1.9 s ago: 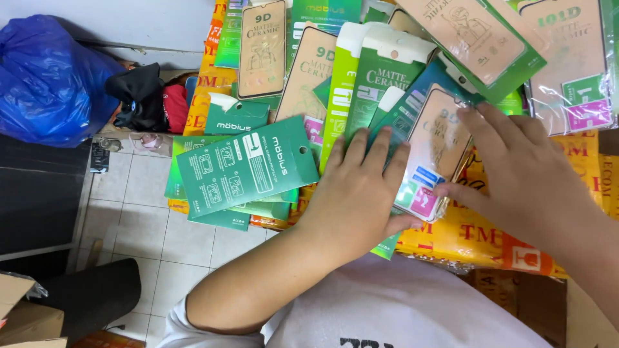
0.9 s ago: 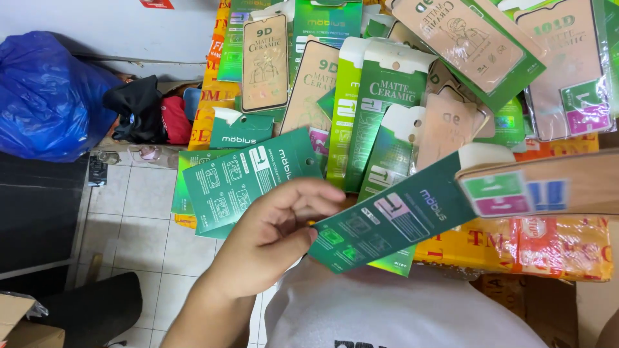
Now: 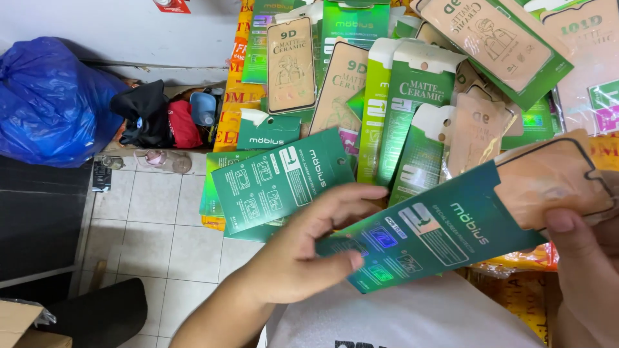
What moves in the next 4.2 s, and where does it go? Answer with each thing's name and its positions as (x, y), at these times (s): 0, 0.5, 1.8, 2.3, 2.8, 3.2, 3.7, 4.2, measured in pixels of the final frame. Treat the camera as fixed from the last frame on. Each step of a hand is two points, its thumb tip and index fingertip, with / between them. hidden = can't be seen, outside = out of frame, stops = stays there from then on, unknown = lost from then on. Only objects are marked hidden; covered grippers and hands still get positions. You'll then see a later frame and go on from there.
teal Mobius sleeve: (435, 228) (434, 244) (483, 259) (480, 270) (465, 269) (402, 226) (294, 161) (303, 156)
9D screen protector with wipes and blue sticker: (546, 184) (535, 204) hidden hidden hidden hidden hidden hidden
left hand: (355, 255)/(378, 191) (351, 278)/(394, 218) (409, 302)/(452, 242) (400, 303)/(449, 252) (388, 298)/(426, 238) (311, 227)/(333, 178) (245, 161)/(251, 127) (310, 193)/(292, 128)
right hand: (552, 210)/(570, 181) (558, 230)/(582, 193) (558, 240)/(596, 236) (559, 257)/(571, 217) (529, 246)/(537, 221) (477, 238)/(487, 200) (450, 249)/(436, 211) (499, 226)/(505, 189)

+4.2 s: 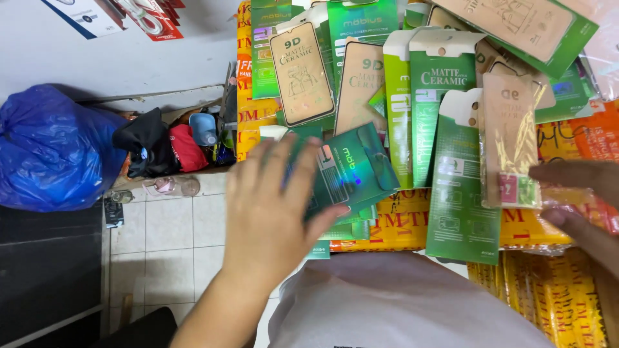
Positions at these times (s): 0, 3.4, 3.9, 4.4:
teal Mobius sleeve: (334, 174) (325, 185) stops
green Mobius sleeve: (463, 180) (509, 188) (498, 197) (505, 219)
9D screen protector in clear wrap with wipes: (510, 140) hidden hidden outside
left hand: (345, 209)/(317, 147) (427, 228)/(392, 195) (416, 234)/(382, 205) (417, 252)/(383, 226)

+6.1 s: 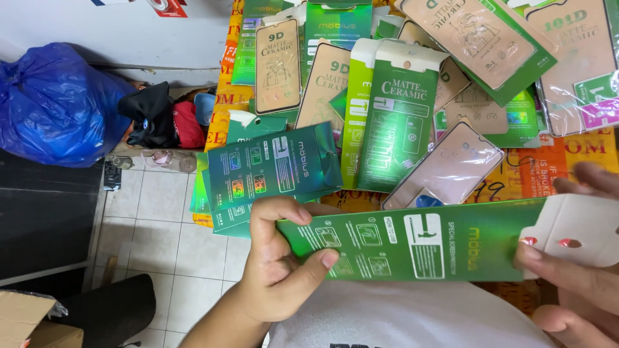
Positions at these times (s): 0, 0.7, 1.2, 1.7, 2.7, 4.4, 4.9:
green Mobius sleeve: (416, 242) (407, 232) (359, 239) (274, 170) (270, 176) stops
green Matte Ceramic sleeve: (399, 118) (399, 118) (399, 118) (399, 118) (400, 108) (477, 210) (472, 229)
left hand: (332, 255)/(304, 219) (328, 257)/(305, 228) (280, 257)/(261, 222) (220, 177)/(205, 141) (406, 192)/(381, 126) (400, 248)/(403, 200) (409, 279)/(433, 212)
right hand: (543, 277)/(551, 202) (489, 235)/(527, 178) (438, 237)/(470, 183) (317, 243)/(338, 163) (462, 194)/(490, 106) unknown

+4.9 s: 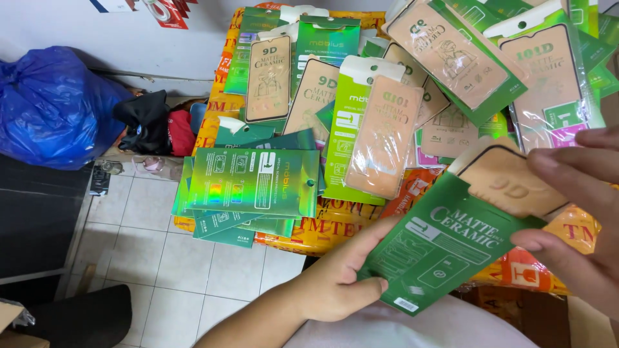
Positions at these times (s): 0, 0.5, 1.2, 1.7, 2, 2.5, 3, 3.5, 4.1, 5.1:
green Matte Ceramic sleeve: (445, 242) (422, 235) (344, 223) (328, 231) (284, 190) (240, 187) (242, 169) stops
lime green Mobius sleeve: (351, 129) (351, 129) (351, 129) (351, 129) (351, 129) (351, 129) (351, 129) (340, 167) (401, 201) (418, 244)
101D screen protector: (384, 136) (384, 136) (384, 136) (384, 136) (384, 136) (384, 136) (382, 140) (377, 139) (512, 117) (464, 152)
left hand: (382, 287)/(409, 222) (362, 284)/(386, 221) (287, 273)/(313, 210) (257, 279)/(291, 216) (230, 256)/(223, 181) (223, 213)/(224, 171) (300, 174)/(316, 118) (357, 121)/(367, 55) (371, 193)/(403, 122) (406, 268)/(430, 174)

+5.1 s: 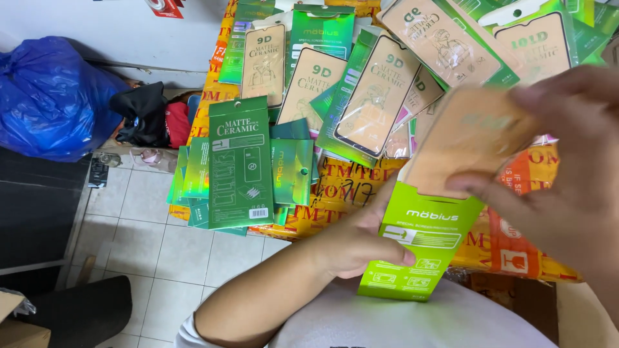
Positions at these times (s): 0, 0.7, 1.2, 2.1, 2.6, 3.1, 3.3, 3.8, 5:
lime green Mobius sleeve: (421, 237) (362, 235) (293, 247) (252, 251) (234, 204) (258, 165) (250, 152) (253, 159) (253, 159)
101D screen protector: (471, 143) (374, 189) (317, 205) hidden hidden hidden hidden hidden hidden
shiny green Mobius sleeve: (488, 53) (488, 53) (488, 53) (488, 53) (488, 53) (488, 53) (447, 1) (470, 27) (383, 237)
tan 9D Matte Ceramic screen protector: (440, 41) (440, 41) (440, 41) (440, 41) (440, 41) (440, 41) (432, 31) hidden (433, 222)
left hand: (409, 260)/(434, 167) (370, 277)/(406, 230) (306, 290)/(359, 229) (266, 295)/(305, 244) (239, 235)/(256, 158) (274, 220)/(271, 155) (303, 233)/(308, 162) (402, 256)/(396, 155) (409, 290)/(446, 226)
right hand: (456, 180)/(532, 95) (430, 190)/(425, 183) (370, 202)/(355, 183) (302, 237)/(303, 211) (285, 178)/(291, 158) (312, 92)/(315, 77) (424, 88)/(437, 32) (505, 75)/(508, 58) (453, 199)/(475, 122)

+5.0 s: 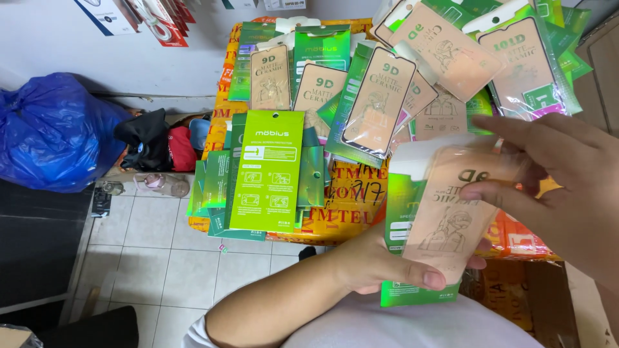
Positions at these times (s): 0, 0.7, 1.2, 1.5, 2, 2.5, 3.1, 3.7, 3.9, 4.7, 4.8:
shiny green Mobius sleeve: (406, 232) (407, 241) (373, 245) (353, 248) (327, 248) (288, 244) (284, 239) (256, 172) (264, 180) (265, 157) (265, 157)
tan 9D Matte Ceramic screen protector: (453, 215) hidden hidden hidden (326, 178) (299, 200) hidden hidden hidden hidden hidden
black-edged 9D Matte Ceramic screen protector: (379, 102) (379, 102) (379, 102) (379, 102) (379, 102) (379, 102) (379, 102) (379, 102) (379, 102) (416, 99) (429, 104)
holographic green sleeve: (348, 102) (348, 102) (348, 102) (348, 102) (348, 102) (348, 102) (348, 102) (348, 102) (348, 102) (384, 100) (394, 102)
left hand: (437, 282)/(463, 219) (411, 300)/(432, 260) (370, 307)/(389, 274) (344, 309)/(365, 276) (301, 306)/(332, 273) (278, 300)/(313, 262) (277, 299)/(309, 258) (253, 197)/(211, 112) (262, 189)/(250, 129) (354, 191)/(347, 144) (362, 189)/(354, 137)

